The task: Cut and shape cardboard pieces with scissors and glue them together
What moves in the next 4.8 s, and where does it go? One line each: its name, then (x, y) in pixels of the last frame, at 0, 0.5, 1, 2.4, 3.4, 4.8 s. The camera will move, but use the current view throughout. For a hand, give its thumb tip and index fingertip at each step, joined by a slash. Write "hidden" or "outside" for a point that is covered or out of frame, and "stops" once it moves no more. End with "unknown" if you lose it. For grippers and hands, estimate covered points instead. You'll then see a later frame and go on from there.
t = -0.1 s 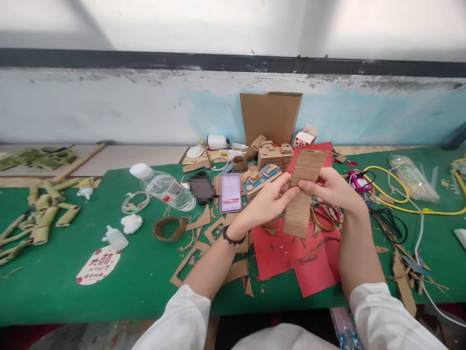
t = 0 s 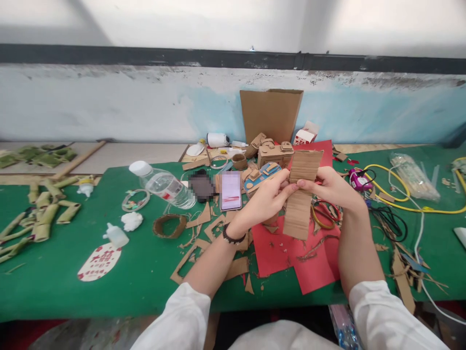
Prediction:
long corrugated cardboard strip: (301, 193) (300, 206) (290, 218) (279, 176) (290, 186) (281, 204)
left hand: (301, 185)/(290, 191) (302, 186)/(298, 186) (297, 186)/(292, 193) (274, 169)/(272, 143) (281, 230)/(279, 194) (282, 226)/(268, 204)
right hand: (297, 184)/(291, 180) (299, 187)/(298, 189) (294, 183)/(298, 190) (276, 187)/(288, 167) (311, 186)/(298, 175) (301, 214)/(294, 199)

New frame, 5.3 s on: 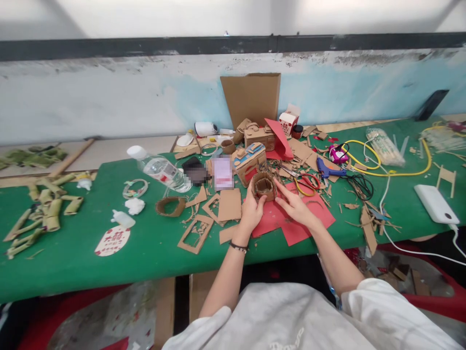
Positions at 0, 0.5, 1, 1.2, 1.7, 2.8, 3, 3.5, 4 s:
long corrugated cardboard strip: (263, 179) (266, 183) (265, 182) (263, 180) (256, 190) (265, 187) (268, 191) (232, 179) (202, 174)
short cardboard tube: (264, 189) (265, 191) (260, 188) (258, 185) (255, 194) (263, 189) (265, 193) (231, 178) (202, 172)
left hand: (265, 194)/(254, 178) (267, 196)/(252, 175) (270, 197)/(257, 166) (267, 194)/(254, 165) (263, 200)/(252, 181) (269, 201)/(262, 176) (272, 205)/(266, 180) (243, 192)/(220, 173) (212, 186)/(194, 174)
right hand: (276, 200)/(274, 179) (270, 195)/(276, 175) (264, 185)/(276, 178) (261, 183)/(274, 177) (261, 192)/(265, 180) (345, 182)/(340, 179) (339, 193)/(334, 191) (304, 194)/(299, 185) (314, 190)/(308, 183)

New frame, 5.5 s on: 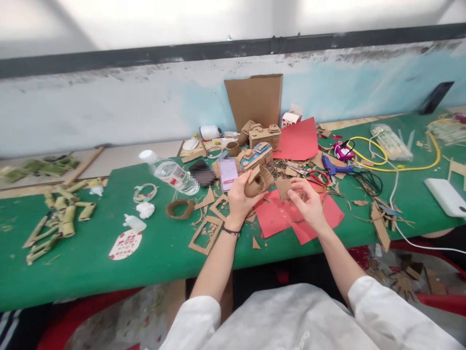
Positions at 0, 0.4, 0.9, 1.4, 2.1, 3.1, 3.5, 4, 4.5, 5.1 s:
long corrugated cardboard strip: (259, 181) (260, 182) (260, 180) (261, 181) (273, 178) (286, 181) (280, 181) (278, 180) stops
short cardboard tube: (255, 185) (256, 186) (256, 184) (256, 185) (272, 181) (281, 221) stops
rectangular cardboard piece: hidden hidden (292, 170) (290, 169) (296, 163) (287, 167) (285, 175) stops
left hand: (266, 192)/(250, 172) (266, 194)/(253, 172) (265, 192)/(250, 171) (267, 193)/(252, 172) (282, 189)/(266, 168) (280, 178)/(275, 164) (281, 184)/(271, 160) (280, 185)/(271, 160) (284, 186)/(277, 165) (284, 185)/(277, 167)
right hand: (288, 192)/(288, 190) (289, 187)/(289, 188) (307, 173)/(306, 168) (292, 172)/(292, 161) (302, 154)/(305, 158) (296, 166)/(296, 165) (294, 169)/(293, 169) (292, 169)/(290, 171) stops

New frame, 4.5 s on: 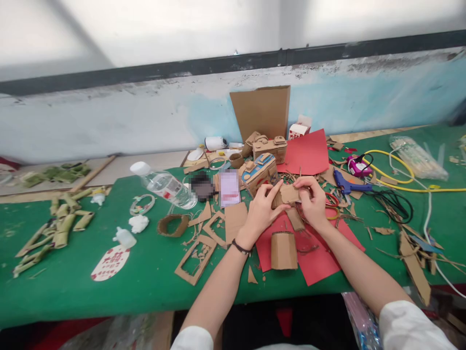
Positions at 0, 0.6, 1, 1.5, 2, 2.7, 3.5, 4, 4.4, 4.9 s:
long corrugated cardboard strip: (280, 198) (279, 198) (284, 200) (286, 200) (287, 199) (287, 190) (287, 178) (290, 177) (293, 176) (296, 175)
rectangular cardboard piece: (289, 194) (289, 194) (288, 196) (284, 201) (284, 200) (286, 193) (278, 156) (287, 148) (293, 151) (300, 149)
scissors with red and yellow handles: (330, 206) (330, 206) (330, 206) (330, 206) (330, 206) (314, 203) (325, 168) (297, 184) (300, 185) (304, 185)
left hand: (289, 205)/(281, 180) (290, 205)/(282, 182) (282, 198)/(282, 183) (283, 199)/(282, 196) (284, 199)/(284, 196) (281, 195)/(280, 195) (275, 159)/(275, 160) (286, 152)/(284, 156) (295, 155)/(286, 161) (299, 158)/(289, 164)
right hand: (301, 188)/(297, 189) (301, 190)/(295, 189) (296, 189)/(292, 188) (294, 193)/(290, 187) (292, 195)/(290, 186) (322, 208)/(322, 205) (315, 182)/(313, 173) (292, 201)/(289, 188) (296, 196)/(291, 187) (299, 194)/(289, 185)

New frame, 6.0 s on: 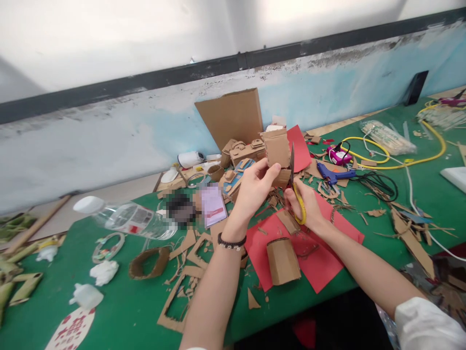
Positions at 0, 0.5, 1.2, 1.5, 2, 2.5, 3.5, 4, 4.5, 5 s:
long corrugated cardboard strip: (282, 179) (281, 182) (275, 197) (269, 218) stops
rectangular cardboard piece: (277, 151) (275, 152) (274, 155) (282, 158) (290, 163) (292, 164) (293, 175) (264, 166) stops
scissors with red and yellow handles: (293, 184) (292, 184) (291, 184) (295, 181) (301, 182) (302, 180) (326, 168) (289, 188) (282, 191) (283, 191)
left hand: (284, 162)/(285, 166) (286, 160)/(286, 160) (284, 159)/(281, 173) (290, 163)/(287, 175) (299, 170)/(291, 184) (300, 172)/(296, 184) (291, 180)/(284, 186) (261, 154)/(259, 162) stops
right hand: (283, 189)/(285, 192) (283, 191)/(284, 194) (282, 190)/(286, 198) (285, 188)/(286, 195) (293, 179)/(292, 192) (295, 177)/(292, 192) (301, 173)/(304, 171) (278, 193)/(280, 195) (275, 197)/(276, 202) (275, 195)/(282, 207)

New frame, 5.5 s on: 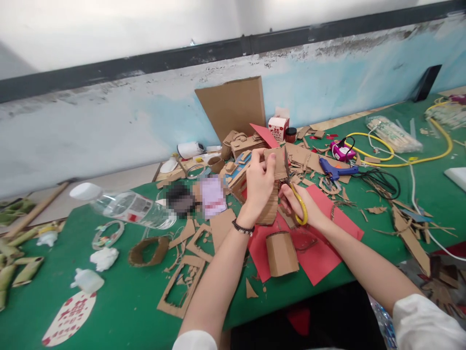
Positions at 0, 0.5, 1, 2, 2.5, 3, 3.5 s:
rectangular cardboard piece: (275, 163) (282, 166) (286, 168) (285, 168) (266, 150) (247, 138) (273, 190)
scissors with red and yellow handles: (290, 184) (294, 184) (297, 182) (295, 187) (304, 175) (305, 176) (304, 211)
left hand: (278, 154)/(270, 157) (283, 158)/(278, 161) (288, 161)/(282, 164) (288, 160)/(282, 164) (276, 151)/(260, 151) (260, 144)/(243, 141) (269, 205)/(260, 191)
right hand: (281, 184)/(282, 196) (286, 182)/(283, 197) (290, 179)/(285, 198) (290, 177)/(284, 201) (296, 171)/(285, 180) (308, 181)/(311, 175) (272, 190)/(271, 187)

